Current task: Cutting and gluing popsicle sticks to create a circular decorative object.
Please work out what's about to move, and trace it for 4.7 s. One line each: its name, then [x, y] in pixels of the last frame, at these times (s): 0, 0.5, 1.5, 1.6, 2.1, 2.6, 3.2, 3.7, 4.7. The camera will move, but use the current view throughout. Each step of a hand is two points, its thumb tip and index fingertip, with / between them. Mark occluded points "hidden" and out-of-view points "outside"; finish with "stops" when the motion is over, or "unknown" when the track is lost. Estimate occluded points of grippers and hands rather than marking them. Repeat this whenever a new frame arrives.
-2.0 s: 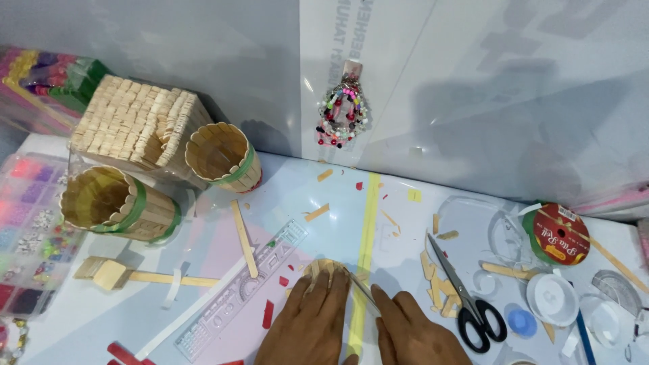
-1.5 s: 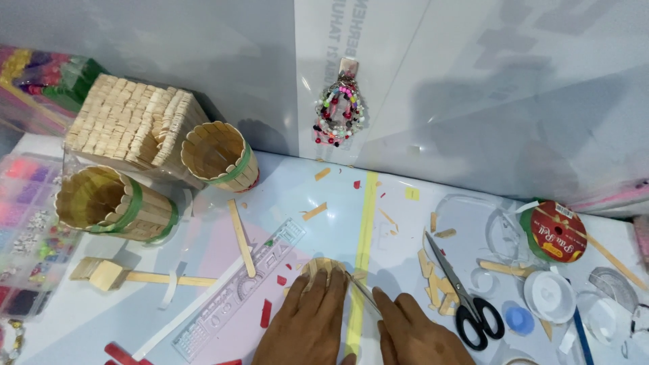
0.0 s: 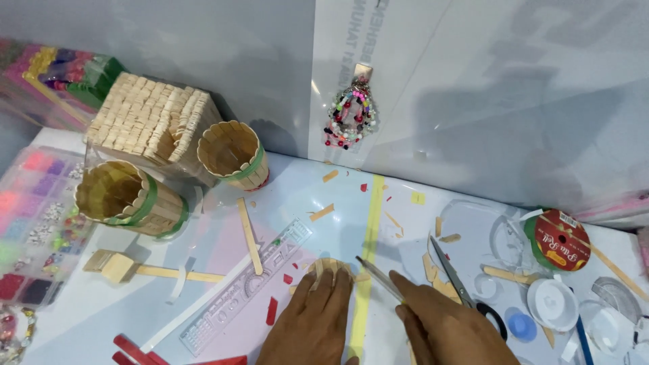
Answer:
silver and yellow craft knife: [396, 291] [407, 279] [389, 303] [389, 303] [387, 303] [386, 305] [386, 311] [388, 318] [390, 311]
left hand: [367, 340]/[348, 278] [346, 305]/[346, 277] [371, 348]/[349, 278] [371, 347]/[349, 276] [373, 352]/[348, 277] [372, 352]/[348, 276] [366, 347]/[349, 277] stops
right hand: [403, 313]/[393, 272] [410, 295]/[417, 297] [410, 324]/[396, 294] [409, 322]/[398, 296] [407, 321]/[397, 294] [407, 327]/[397, 297] [405, 334]/[396, 301] [407, 336]/[398, 308] [407, 336]/[398, 302]

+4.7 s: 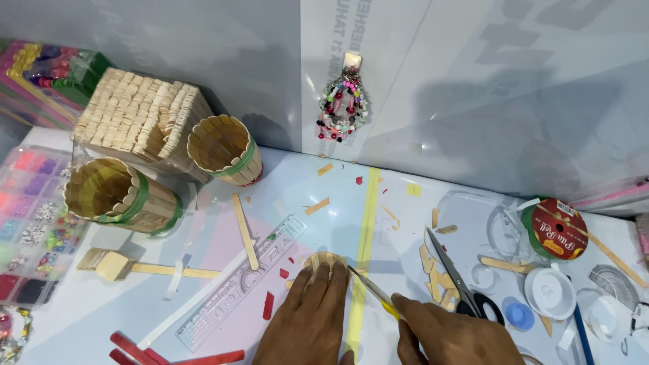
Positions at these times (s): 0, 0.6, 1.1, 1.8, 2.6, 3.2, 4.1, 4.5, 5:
right hand: [405, 329]/[395, 296] [397, 320]/[388, 291] [398, 322]/[389, 291] [399, 323]/[388, 291] [400, 331]/[393, 295] [403, 332]/[394, 298] [397, 319]/[388, 287] [397, 324]/[389, 289] [400, 331]/[391, 298]

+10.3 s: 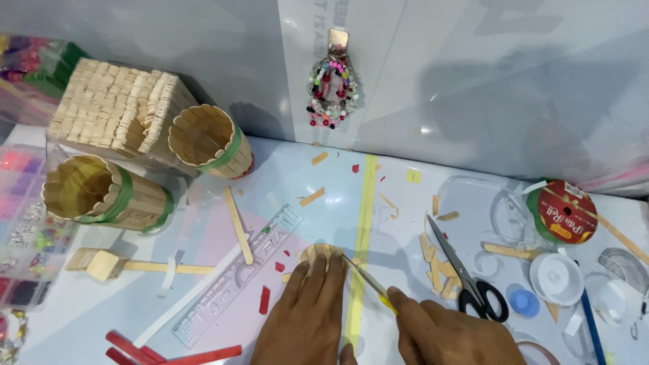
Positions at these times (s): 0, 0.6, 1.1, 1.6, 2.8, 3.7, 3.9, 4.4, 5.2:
round popsicle-stick disc: [320, 260] [321, 260] [323, 264] [317, 271] [320, 284] [313, 281] [316, 286] [316, 284] [323, 299]
silver and yellow craft knife: [384, 298] [387, 303] [413, 261] [363, 250] [370, 268] stops
left hand: [350, 342]/[342, 264] [345, 341]/[343, 264] [341, 311]/[346, 264] [331, 285]/[314, 243] [343, 292]/[331, 230] [348, 299]/[334, 233] [350, 306]/[338, 236] [349, 308]/[339, 237] [347, 299]/[320, 237]
right hand: [402, 325]/[394, 288] [406, 326]/[397, 293] [426, 296]/[422, 253] [368, 280]/[364, 258] [357, 297]/[359, 300] [357, 291]/[356, 289] [362, 292]/[355, 294] [360, 290]/[358, 301] [357, 290]/[371, 306]

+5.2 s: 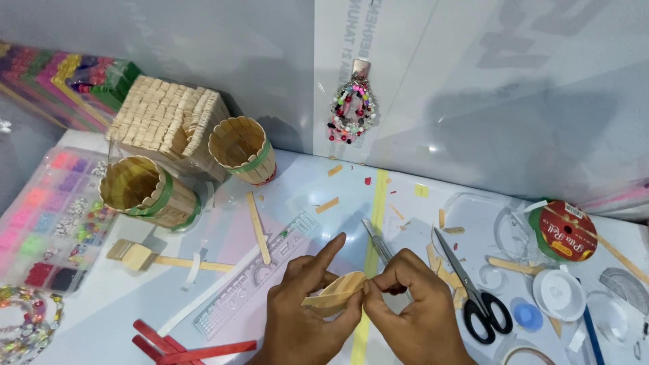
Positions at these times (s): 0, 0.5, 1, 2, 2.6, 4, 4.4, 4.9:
round popsicle-stick disc: [338, 292] [333, 281] [332, 284] [341, 308] [338, 302] [343, 299] [339, 300] [337, 304]
black-handled scissors: [471, 289] [471, 289] [471, 289] [471, 289] [471, 289] [471, 309] [414, 328] [392, 321]
left hand: [359, 294]/[338, 235] [364, 298]/[351, 234] [366, 294]/[348, 235] [360, 293]/[355, 244] [356, 286]/[346, 236] [359, 288]/[340, 230] stops
right hand: [369, 286]/[382, 300] [370, 284]/[366, 292] [370, 290]/[369, 287] [382, 287]/[375, 275] [382, 290]/[373, 283] [487, 357]/[477, 304] outside/[419, 329] [403, 351]/[393, 327]

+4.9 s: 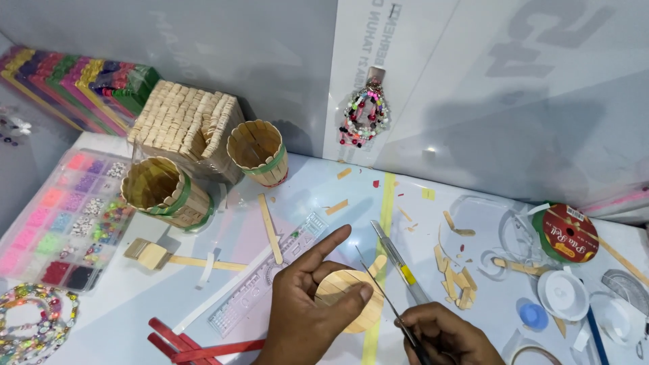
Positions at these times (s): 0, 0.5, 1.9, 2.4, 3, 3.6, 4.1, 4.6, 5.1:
round popsicle-stick disc: [349, 300] [348, 301] [346, 302] [346, 303] [340, 291] [352, 297] [348, 299] [341, 298] [340, 289]
black-handled scissors: [400, 320] [396, 318] [396, 318] [396, 319] [430, 306] [445, 258] stops
left hand: [367, 287]/[350, 227] [367, 288]/[348, 229] [366, 288]/[345, 228] [366, 289]/[345, 227] [356, 275]/[333, 222] [366, 286]/[351, 236] [371, 291]/[372, 282] [366, 291]/[368, 284] [356, 274]/[355, 270]
right hand: [410, 350]/[400, 326] [398, 352]/[391, 322] [403, 347]/[391, 320] [407, 347]/[393, 316] [437, 349]/[425, 305] [424, 296]/[416, 283] [381, 290]/[374, 292] [373, 290]/[377, 292] [387, 289]/[387, 291]

